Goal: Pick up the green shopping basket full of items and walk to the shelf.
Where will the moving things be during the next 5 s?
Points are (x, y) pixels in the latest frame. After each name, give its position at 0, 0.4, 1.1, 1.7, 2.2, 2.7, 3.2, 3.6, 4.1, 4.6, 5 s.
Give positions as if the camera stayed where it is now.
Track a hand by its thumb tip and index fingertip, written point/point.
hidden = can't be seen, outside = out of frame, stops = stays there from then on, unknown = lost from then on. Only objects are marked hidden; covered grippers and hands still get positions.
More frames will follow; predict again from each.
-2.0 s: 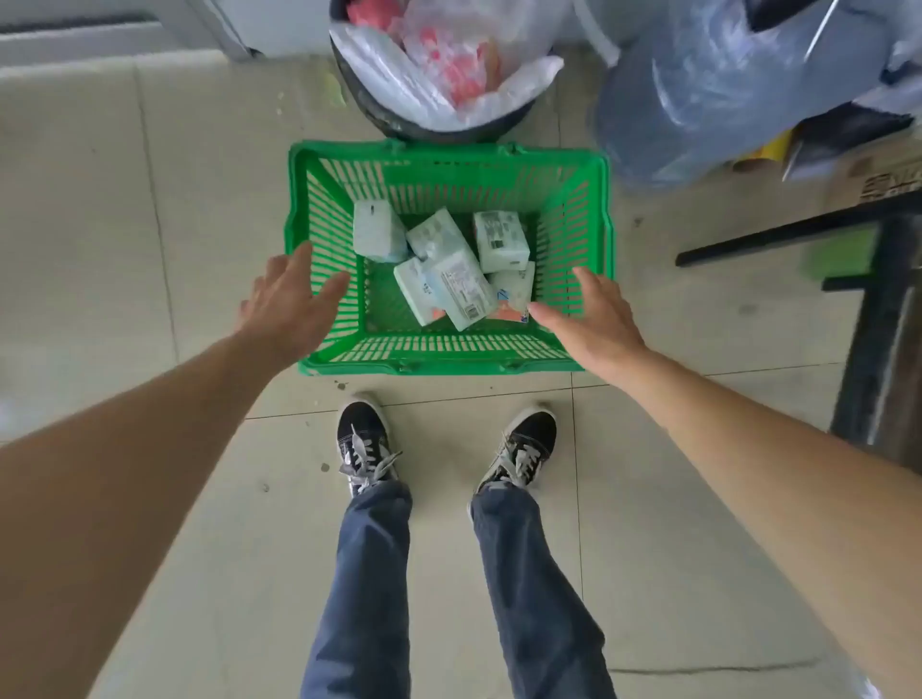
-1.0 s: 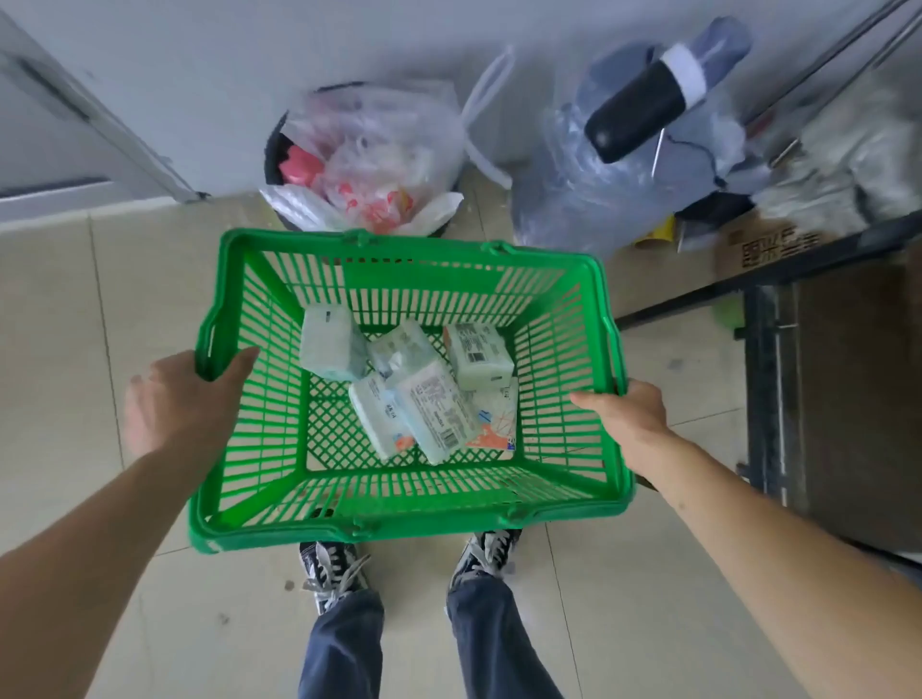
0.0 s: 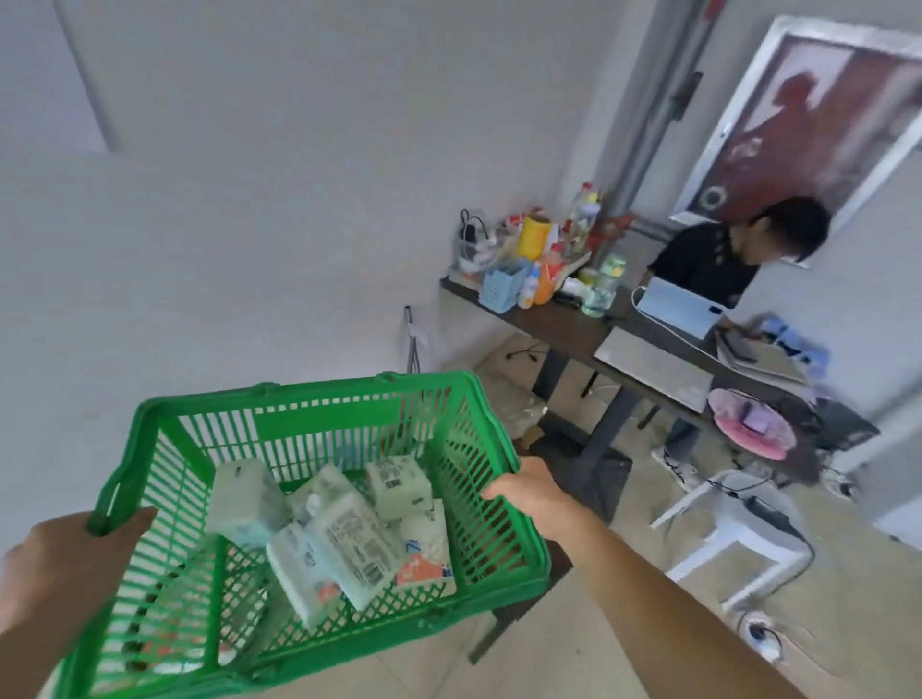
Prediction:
green shopping basket: (317, 540) (486, 514) outside outside outside outside outside outside outside outside outside
white and pale blue tissue pack: (246, 503) (419, 464) (816, 663) outside outside outside outside outside outside outside outside
white tissue pack with barcode: (354, 548) (503, 553) outside outside outside outside outside outside outside outside outside
orange and white tissue pack: (303, 575) (446, 554) outside outside outside outside outside outside outside outside outside
orange and white tissue pack: (422, 549) (567, 589) outside outside outside outside outside outside outside outside outside
pale green-white tissue pack: (320, 494) (479, 481) outside outside outside outside outside outside outside outside outside
white tissue pack with dark label: (399, 486) (554, 506) outside outside outside outside outside outside outside outside outside
left hand: (153, 527)/(111, 574) (343, 441)/(304, 485) (727, 570)/(697, 601) outside/(902, 672) outside outside outside outside outside outside outside
right hand: (481, 502)/(485, 489) (655, 564)/(663, 556) outside outside outside outside outside outside outside outside outside

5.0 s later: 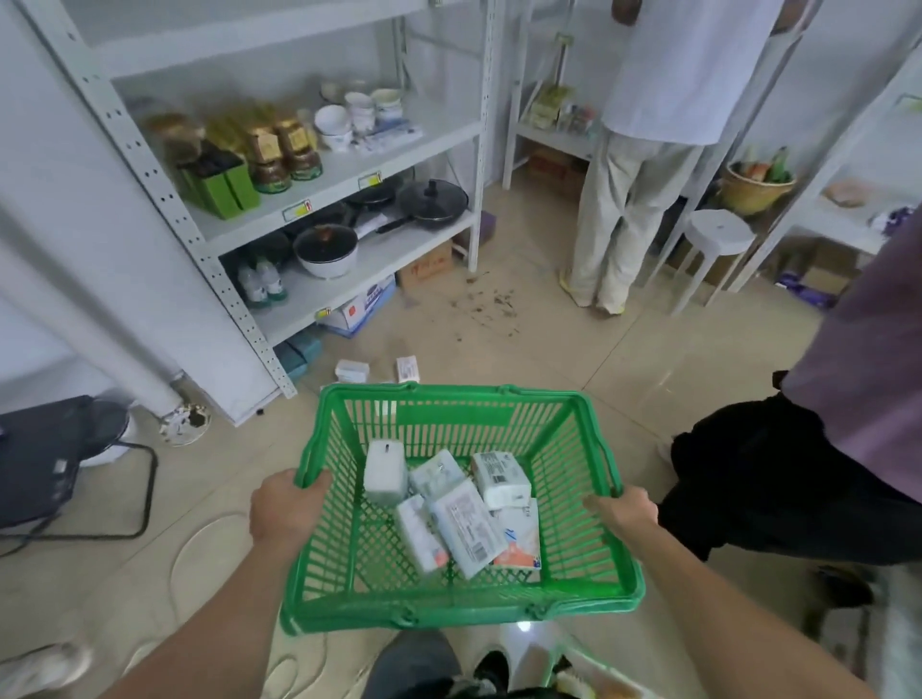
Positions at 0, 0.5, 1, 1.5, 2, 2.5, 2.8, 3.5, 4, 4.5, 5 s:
green shopping basket: (461, 512) (479, 395) (509, 321) (502, 263) (501, 223) (498, 195) (480, 198) (461, 237) (453, 285) (445, 304) (441, 308)
white and pale blue tissue pack: (385, 471) (415, 365) (456, 297) (453, 253) (456, 218) (455, 201) (438, 208) (426, 250) (425, 295) (420, 312) (414, 313)
white tissue pack with barcode: (468, 527) (481, 415) (512, 338) (507, 280) (506, 239) (503, 209) (486, 210) (468, 246) (460, 292) (451, 309) (445, 313)
orange and white tissue pack: (421, 535) (443, 421) (479, 345) (479, 291) (481, 251) (485, 226) (472, 228) (458, 264) (452, 307) (443, 322) (437, 327)
orange and white tissue pack: (517, 536) (521, 416) (549, 333) (538, 267) (533, 224) (525, 189) (504, 187) (478, 223) (468, 274) (460, 290) (452, 291)
pale green-white tissue pack: (436, 474) (458, 383) (488, 320) (481, 272) (481, 238) (474, 216) (458, 220) (443, 257) (440, 300) (432, 313) (425, 316)
white tissue pack with dark label: (500, 478) (510, 373) (538, 299) (524, 241) (519, 204) (506, 174) (484, 175) (459, 215) (452, 267) (446, 284) (437, 282)
left hand: (328, 474)/(315, 508) (374, 360)/(366, 378) (421, 290)/(415, 303) (421, 250)/(418, 263) (429, 216)/(427, 227) (435, 207)/(441, 208) (420, 216)/(428, 222) (414, 255)/(423, 260) (415, 305)/(421, 308) (408, 325)/(414, 331) (405, 323)/(391, 324)
right hand: (586, 505)/(606, 512) (584, 404)/(597, 413) (596, 327)/(604, 335) (573, 260)/(582, 263) (561, 219)/(569, 225) (545, 185)/(548, 190) (520, 180)/(524, 184) (494, 220)/(497, 223) (484, 266)/(488, 267) (477, 284)/(479, 282) (469, 285)/(474, 274)

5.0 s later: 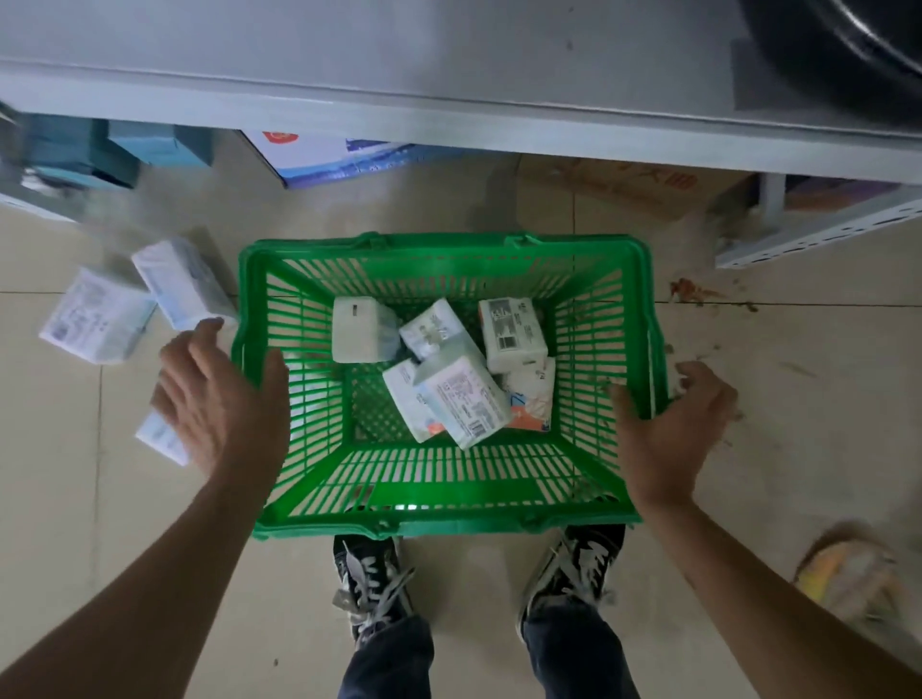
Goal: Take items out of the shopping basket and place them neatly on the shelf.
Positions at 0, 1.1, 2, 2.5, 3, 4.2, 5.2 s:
white and pale blue tissue pack: (364, 330) (365, 333) (231, 391) hidden hidden hidden hidden
white tissue pack with barcode: (462, 396) (462, 387) (462, 459) hidden hidden hidden hidden
left hand: (278, 360)/(220, 334) (374, 360)/(337, 335) (204, 278)/(280, 317) unknown
right hand: (617, 391)/(675, 375) (451, 418)/(481, 363) (424, 497)/(416, 413) unknown

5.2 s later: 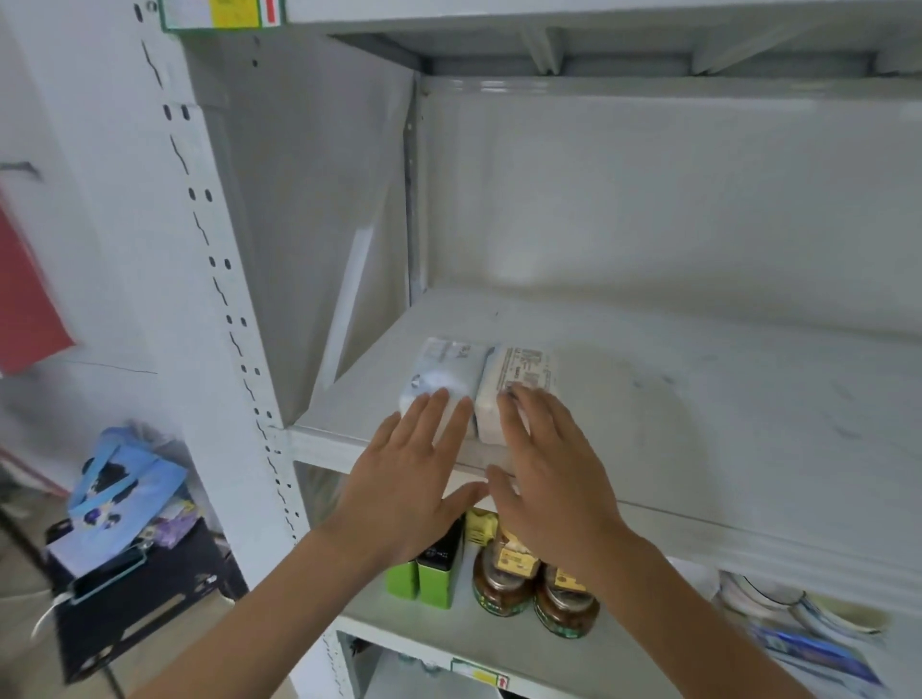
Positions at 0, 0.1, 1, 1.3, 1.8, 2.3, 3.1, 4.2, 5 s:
white and pale blue tissue pack: (444, 378) (447, 370) (466, 303) stops
white tissue pack with barcode: (516, 386) (515, 380) (514, 311) stops
left hand: (489, 477)/(464, 394) (490, 465)/(466, 387) (493, 383)/(480, 316) (491, 381)/(483, 312) (496, 373)/(470, 300) (464, 425)/(442, 417) outside outside outside
right hand: (492, 459)/(504, 391) (491, 446)/(501, 380) (491, 360)/(506, 308) (486, 350)/(507, 302) (511, 355)/(522, 327) (552, 476)/(540, 468) outside outside outside

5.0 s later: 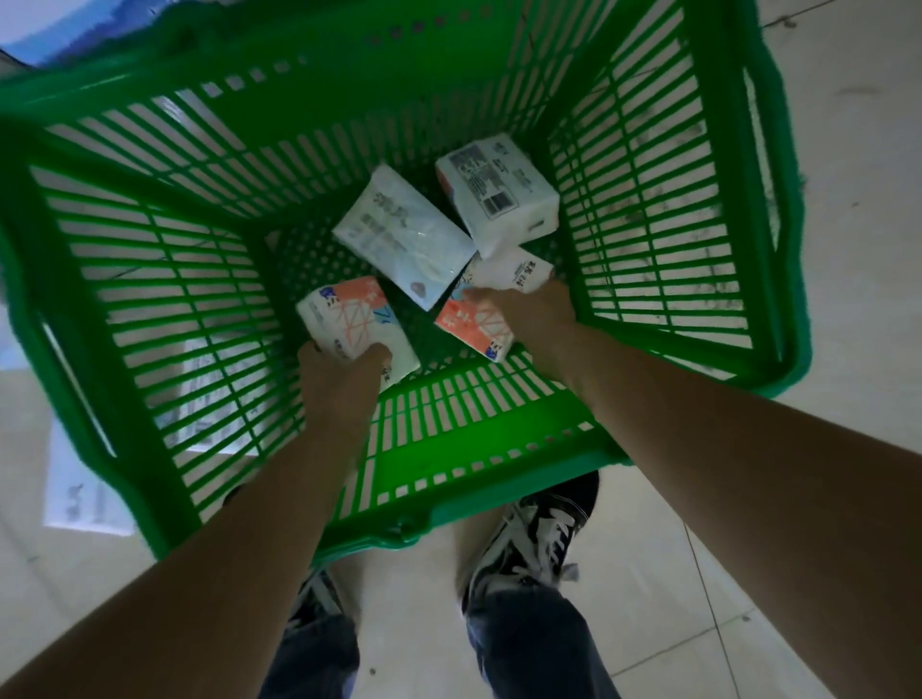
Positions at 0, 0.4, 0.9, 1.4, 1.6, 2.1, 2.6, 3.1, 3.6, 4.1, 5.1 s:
orange and white tissue pack: (357, 331) (344, 329) (315, 315) hidden hidden hidden hidden hidden hidden hidden hidden
orange and white tissue pack: (494, 303) (499, 317) (478, 323) hidden hidden hidden hidden hidden hidden hidden hidden
left hand: (385, 351)/(337, 337) (350, 339)/(321, 315) (386, 370)/(327, 310) unknown
right hand: (456, 294)/(506, 287) (461, 322)/(506, 300) (439, 368)/(447, 312) unknown

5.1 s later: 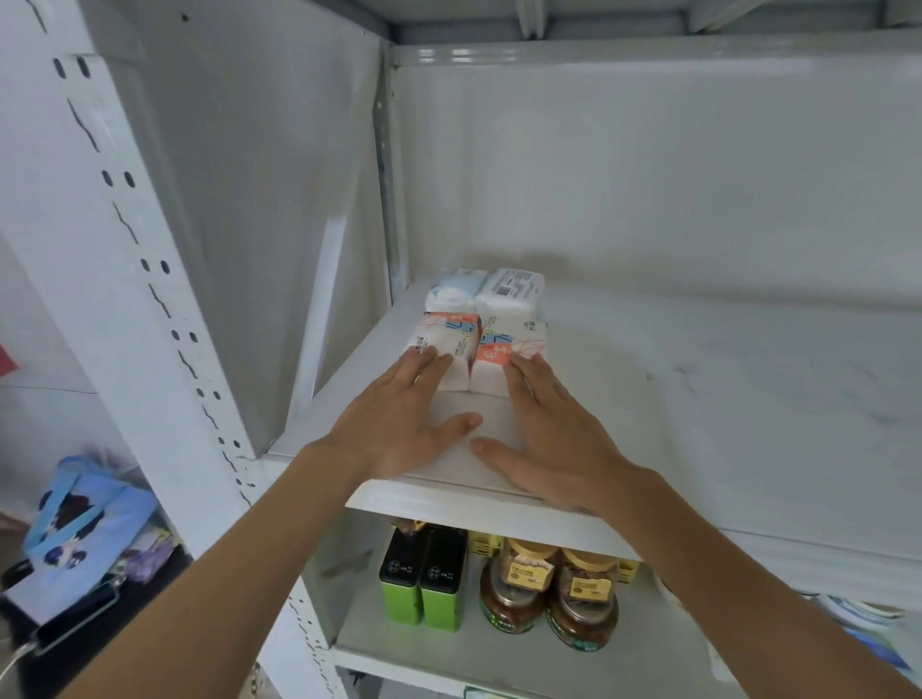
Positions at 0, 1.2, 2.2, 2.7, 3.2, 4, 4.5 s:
orange and white tissue pack: (445, 349) (442, 330) (432, 330) (432, 330) hidden hidden hidden
orange and white tissue pack: (509, 353) (499, 334) (495, 331) (495, 331) hidden hidden hidden
left hand: (475, 414)/(445, 349) (442, 384)/(436, 330) (510, 553)/(495, 486) outside outside outside outside
right hand: (473, 434)/(509, 350) (477, 413)/(500, 332) (622, 632)/(620, 570) outside outside outside outside

